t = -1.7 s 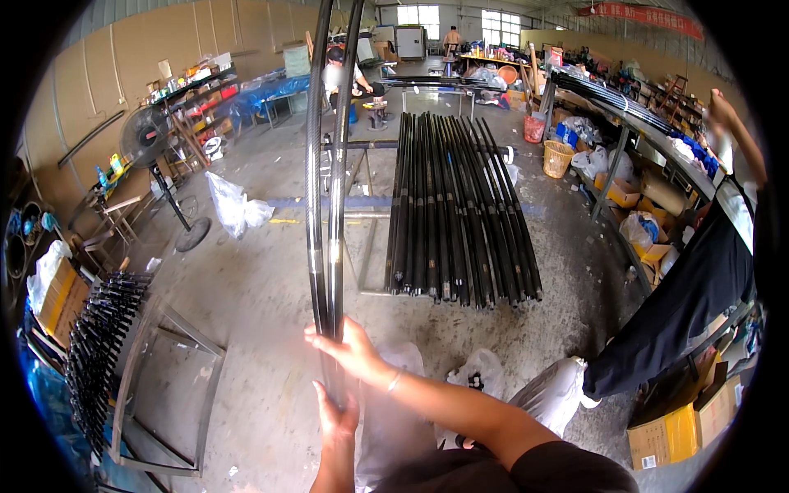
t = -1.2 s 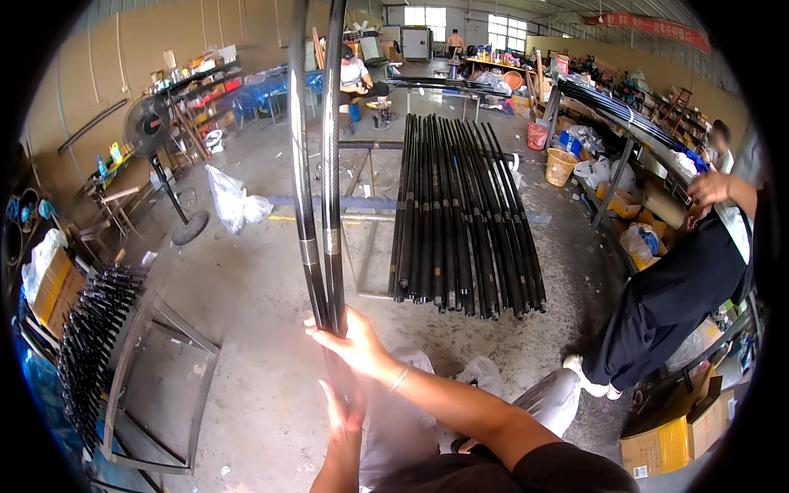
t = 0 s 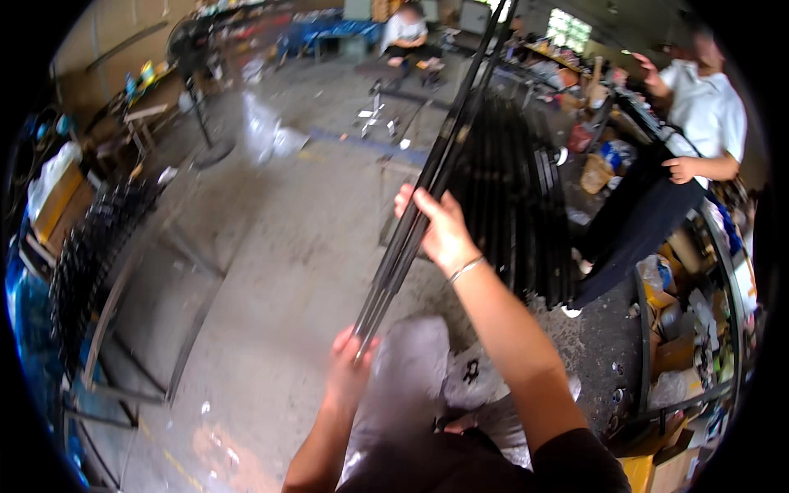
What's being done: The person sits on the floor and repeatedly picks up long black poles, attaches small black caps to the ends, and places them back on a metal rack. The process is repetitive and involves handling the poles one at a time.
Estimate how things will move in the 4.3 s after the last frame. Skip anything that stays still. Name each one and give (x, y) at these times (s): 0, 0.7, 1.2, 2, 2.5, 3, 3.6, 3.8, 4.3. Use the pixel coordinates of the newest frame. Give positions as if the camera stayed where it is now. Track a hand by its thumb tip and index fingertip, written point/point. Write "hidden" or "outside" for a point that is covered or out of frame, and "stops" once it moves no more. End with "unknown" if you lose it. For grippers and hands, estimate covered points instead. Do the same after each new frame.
pair of long black poles: (432, 185) (478, 205) (477, 235) (433, 230) (367, 175) (401, 157) stops
pair of long black poles: hidden hidden hidden hidden hidden (458, 173) (462, 163) (452, 162) (442, 167)
left hand: (360, 338)/(360, 325) (383, 357)/(377, 343) (401, 358)/(396, 345) (263, 438)/(261, 427) (313, 301)/(315, 291) (358, 208)/(362, 212) (434, 231)/(432, 241) (425, 231)/(423, 232) (399, 251)/(397, 250)
right hand: (423, 193)/(420, 189) (467, 210)/(465, 207) (459, 275)/(434, 260) (379, 296)/(373, 292) (373, 306)/(370, 291) (470, 345)/(462, 338) (478, 355)/(470, 352) (482, 359)/(473, 356) (463, 328)/(454, 322)

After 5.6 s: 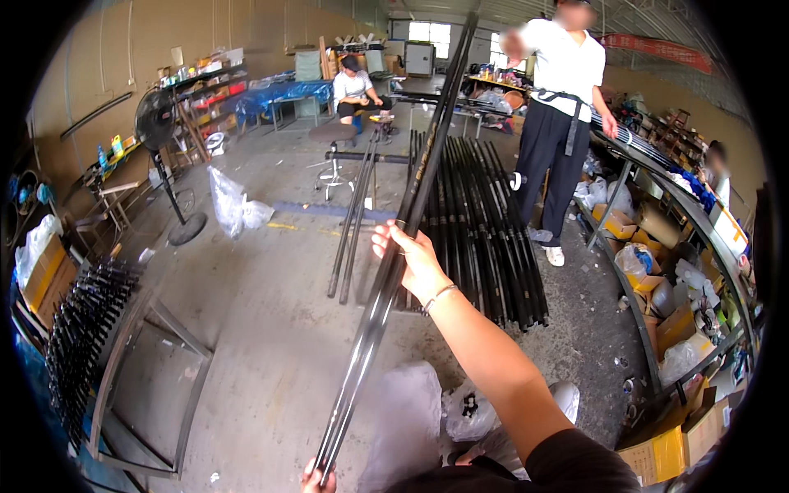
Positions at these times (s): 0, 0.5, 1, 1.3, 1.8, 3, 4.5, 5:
pair of long black poles: (397, 246) (407, 275) (377, 305) (362, 316) (304, 231) (330, 216) stops
pair of long black poles: hidden hidden hidden hidden (415, 224) (417, 220) (367, 211) (382, 234)
left hand: (317, 469)/(319, 464) (302, 490)/(301, 479) outside outside (264, 365)/(262, 354) (407, 295)/(389, 291) (329, 406)/(338, 399) (316, 434)/(322, 427)
right hand: (393, 228)/(388, 226) (422, 230)/(409, 232) (359, 336)/(351, 329) (332, 378)/(326, 369) (341, 351)/(340, 335) (435, 380)/(427, 380) (340, 322)/(342, 315) (356, 282)/(353, 266)

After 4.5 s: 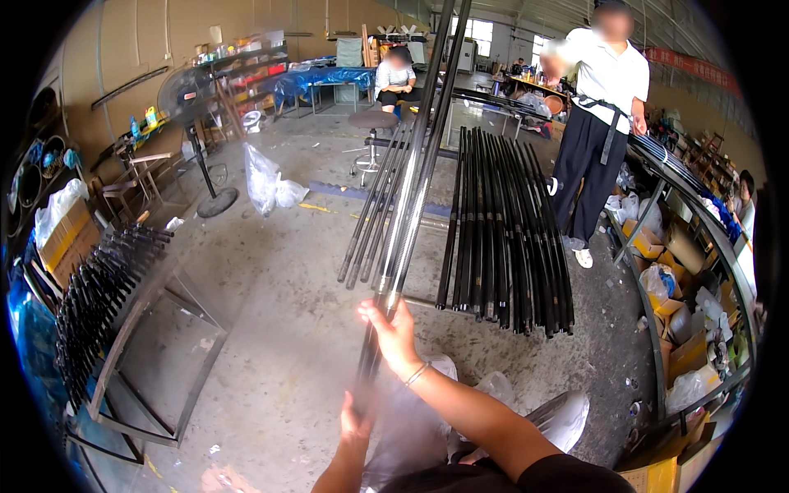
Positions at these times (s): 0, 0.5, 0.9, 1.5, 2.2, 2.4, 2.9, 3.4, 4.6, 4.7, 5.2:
pair of long black poles: (412, 197) (424, 222) (445, 244) (425, 266) (376, 270) (398, 230) (410, 210) stops
pair of long black poles: hidden hidden hidden hidden hidden (461, 218) (461, 218) (456, 209) (400, 248) (394, 243) (412, 231)
left hand: (347, 390)/(357, 384) (329, 417)/(336, 410) (307, 461)/(310, 454) (305, 484)/(309, 481) (305, 446)/(300, 431) (354, 342)/(349, 331) (380, 287)/(393, 286) (432, 272)/(424, 268) (349, 412)/(343, 395) (343, 415)/(340, 400) (331, 425)/(332, 411)
right hand: (371, 306)/(375, 299) (396, 267)/(393, 250) (433, 253)/(431, 249) (385, 334)/(379, 327) (355, 334)/(357, 319) (393, 356)/(392, 343) (472, 388)/(466, 382) (477, 382)/(468, 379) (372, 317)/(376, 305) (363, 324)/(369, 311) (373, 318)/(382, 295)

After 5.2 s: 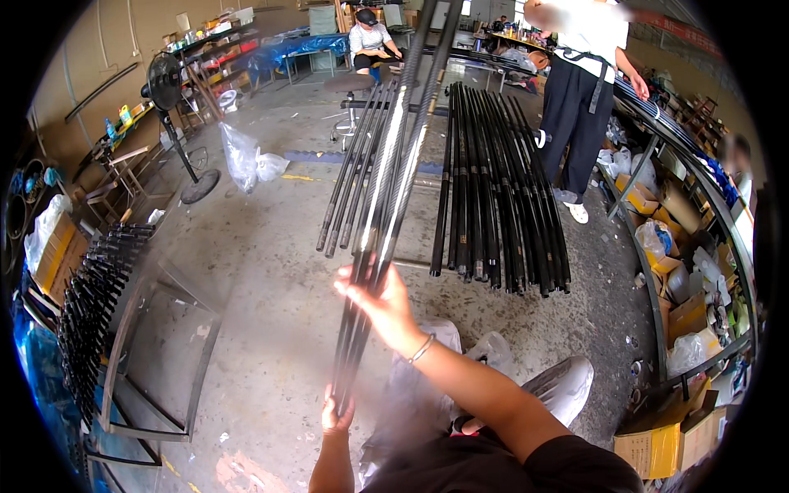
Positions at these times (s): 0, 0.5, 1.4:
pair of long black poles: (392, 191) (436, 223) (434, 211)
left hand: (331, 400)/(330, 384) (324, 426)/(321, 410) (326, 440)/(320, 424)
right hand: (354, 287)/(363, 262) (410, 257)/(416, 247) (395, 284)/(390, 277)

